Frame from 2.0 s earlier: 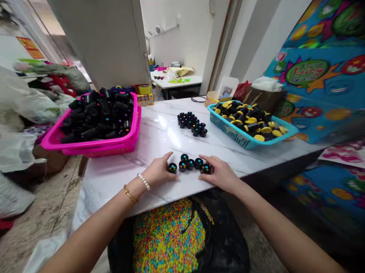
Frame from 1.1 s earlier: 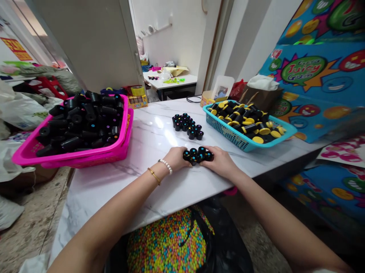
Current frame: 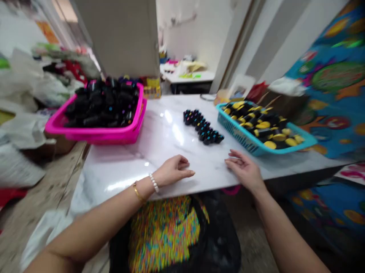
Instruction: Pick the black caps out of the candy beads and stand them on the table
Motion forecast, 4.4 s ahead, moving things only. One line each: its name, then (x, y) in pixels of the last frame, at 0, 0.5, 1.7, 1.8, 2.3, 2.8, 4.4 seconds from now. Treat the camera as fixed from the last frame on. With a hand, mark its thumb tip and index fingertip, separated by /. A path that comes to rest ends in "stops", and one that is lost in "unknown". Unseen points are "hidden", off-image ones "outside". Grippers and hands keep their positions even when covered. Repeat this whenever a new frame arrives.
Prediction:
pink basket of black caps: (98, 110) (98, 110) (108, 107) (109, 107) (57, 131) outside hidden
left hand: (194, 170)/(188, 161) (116, 214)/(117, 225) unknown
right hand: (225, 159)/(228, 149) (185, 167)/(179, 165) (128, 106)/(132, 105) (129, 106)/(132, 107) (128, 131)/(129, 132) (87, 263)/(86, 262) outside

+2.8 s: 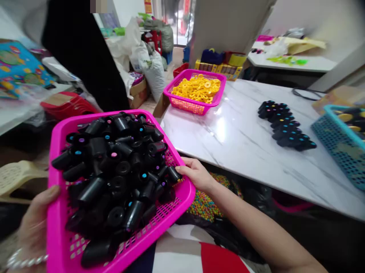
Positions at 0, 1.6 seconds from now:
right hand: (175, 169)/(171, 170) (146, 211)/(146, 195)

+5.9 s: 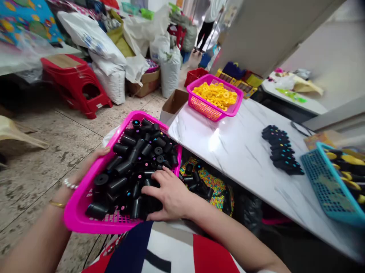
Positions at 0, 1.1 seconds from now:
right hand: (146, 222)/(141, 193) (161, 205)/(161, 181)

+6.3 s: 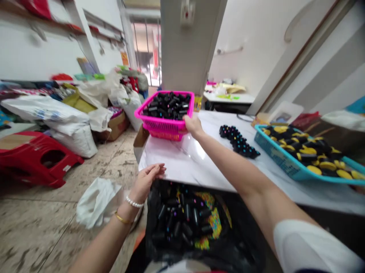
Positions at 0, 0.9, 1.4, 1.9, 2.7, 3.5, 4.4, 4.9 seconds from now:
pink basket of black caps: (166, 110) (169, 122) stops
black cap with blue dot: hidden hidden hidden hidden (223, 219) hidden (230, 166) (230, 166)
black cap with purple dot: hidden hidden hidden hidden hidden hidden (204, 213) (214, 216)
left hand: (158, 164)/(162, 162) (199, 231)/(204, 209) (158, 221)/(154, 235) (151, 217)/(146, 210) (206, 247)/(199, 231) (199, 218)/(201, 215) (207, 217)/(206, 208) (204, 247)/(201, 237)
right hand: (183, 115)/(181, 119) (219, 228)/(218, 219) (234, 243)/(228, 232) (219, 233)/(211, 226) (226, 224)/(219, 212) (216, 231)/(212, 230) (232, 181)/(237, 168) (211, 231)/(207, 231)

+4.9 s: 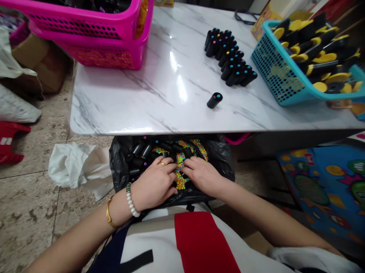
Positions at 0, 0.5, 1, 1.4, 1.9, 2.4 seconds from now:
black cap with purple dot: (188, 166) (200, 167) (225, 110) stops
black cap with blue dot: hidden hidden hidden (170, 169) (181, 170) (193, 171)
left hand: (178, 190)/(175, 182) (172, 181)/(174, 178) (171, 177)/(172, 172) (165, 172)/(166, 168) (172, 167)/(170, 168) (171, 170)/(172, 165)
right hand: (186, 172)/(183, 172) (200, 171)/(196, 158) (225, 120)/(238, 103) (180, 180)/(176, 172) (183, 177)/(179, 175) (190, 177)/(182, 169)

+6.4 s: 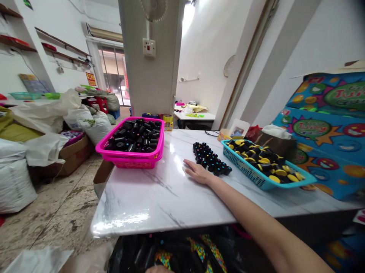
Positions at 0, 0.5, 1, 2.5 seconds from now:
right hand: (185, 169)/(183, 161) (187, 169)/(184, 165) outside (211, 255)/(204, 240)

